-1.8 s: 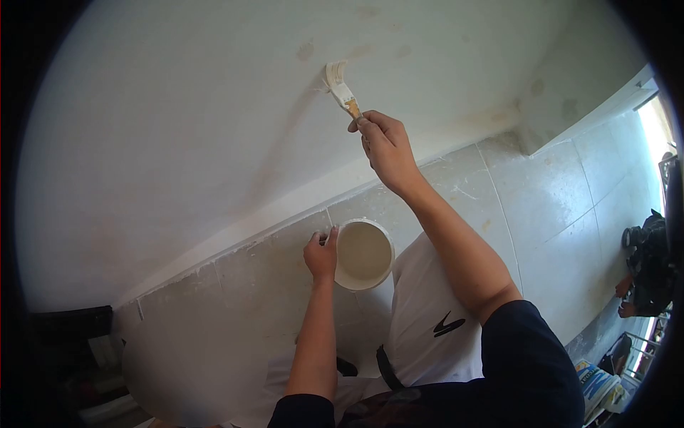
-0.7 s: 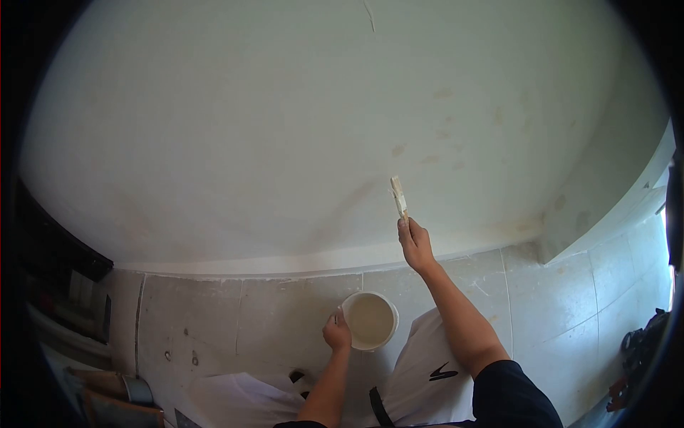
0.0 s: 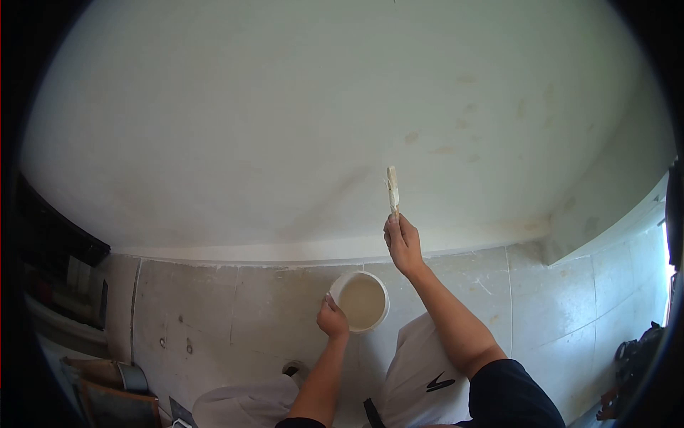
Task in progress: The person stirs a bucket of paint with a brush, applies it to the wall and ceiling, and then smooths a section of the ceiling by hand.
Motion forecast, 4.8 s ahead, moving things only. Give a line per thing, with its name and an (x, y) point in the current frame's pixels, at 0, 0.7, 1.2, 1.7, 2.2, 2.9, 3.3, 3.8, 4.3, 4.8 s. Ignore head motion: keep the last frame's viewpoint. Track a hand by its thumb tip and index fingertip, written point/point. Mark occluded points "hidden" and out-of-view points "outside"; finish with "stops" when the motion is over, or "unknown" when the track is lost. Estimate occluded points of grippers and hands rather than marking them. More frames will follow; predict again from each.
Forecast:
wooden-handled paintbrush: (394, 196) (433, 208) (451, 213) (446, 207) (434, 206) (418, 210) (421, 209) (410, 211) (418, 208) (419, 208)
small white paint bucket: (359, 302) (376, 328) stops
left hand: (329, 295)/(330, 297) (346, 171)/(335, 149) outside outside (393, 3)/outside (416, 26)/outside (396, 16)/outside (421, 23)/outside (401, 13)/outside unknown
right hand: (390, 216)/(385, 231) (431, 230)/(435, 243) (451, 237)/(457, 251) (447, 231)/(450, 245) (435, 229)/(440, 243) (422, 230)/(427, 243) (423, 230)/(426, 244) (414, 230)/(419, 244) (421, 229)/(423, 244) (425, 230)/(429, 243)

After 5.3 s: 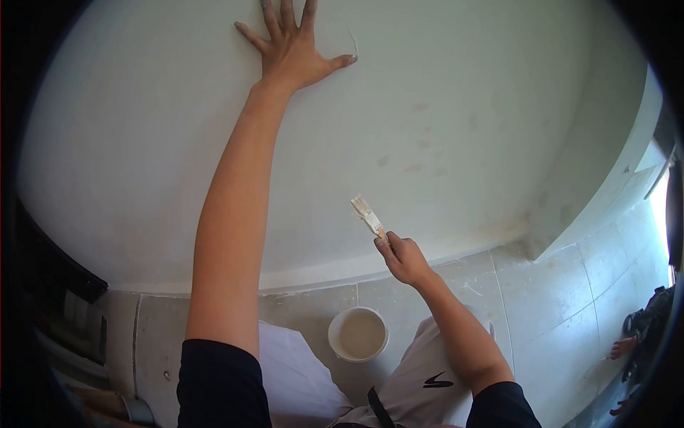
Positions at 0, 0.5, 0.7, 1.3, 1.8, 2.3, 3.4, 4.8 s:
wooden-handled paintbrush: (371, 220) (369, 220) (368, 221) (365, 226) (362, 224) (361, 225) (357, 226) (355, 230)
left hand: (347, 65)/outside (354, 66)/outside (359, 65)/outside (364, 62)/outside (364, 59)/outside unknown

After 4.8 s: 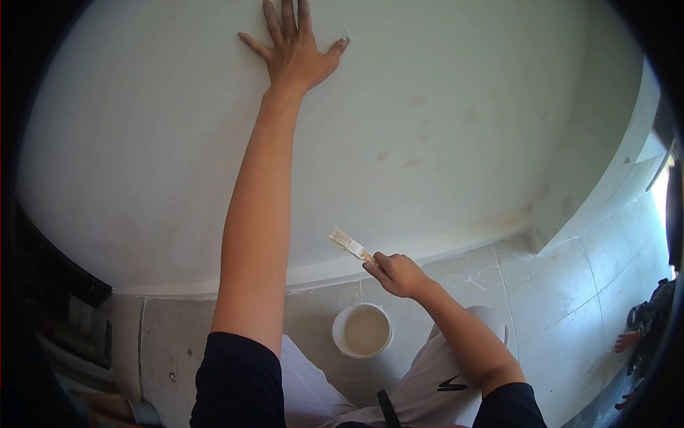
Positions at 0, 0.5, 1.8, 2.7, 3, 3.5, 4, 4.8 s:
wooden-handled paintbrush: (354, 248) (353, 250) (344, 252) (399, 267) (405, 270) (383, 275) (374, 284) (363, 278)
left hand: (342, 44)/outside (345, 45)/outside (384, 51)/outside (332, 30)/outside (320, 31)/outside (306, 28)/outside (303, 28)/outside (308, 33)/outside
right hand: (367, 266)/(381, 270) (366, 266)/(380, 273) (358, 267)/(370, 275) (407, 284)/(419, 291) (413, 287)/(425, 293) (393, 293)/(406, 297) (385, 298)/(399, 300) (374, 293)/(387, 295)

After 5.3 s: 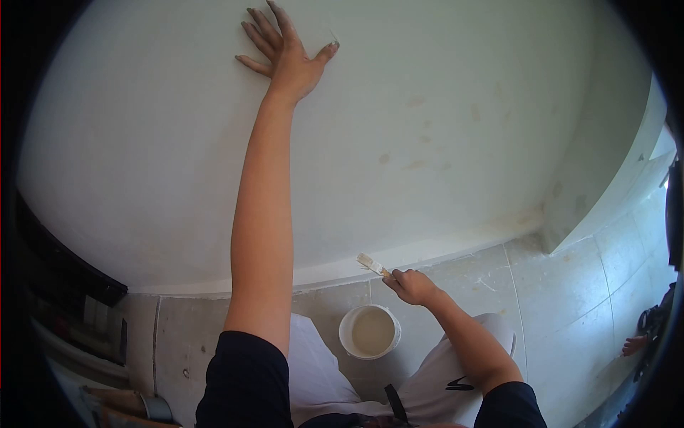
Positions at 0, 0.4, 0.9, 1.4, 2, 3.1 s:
wooden-handled paintbrush: (376, 267) (377, 268) (382, 267) (378, 269) (371, 273) (372, 312)
right hand: (386, 280)/(398, 283) (387, 281)/(399, 285) (392, 280)/(405, 284) (389, 281)/(402, 285) (379, 285)/(393, 288) (378, 322)/(392, 329)

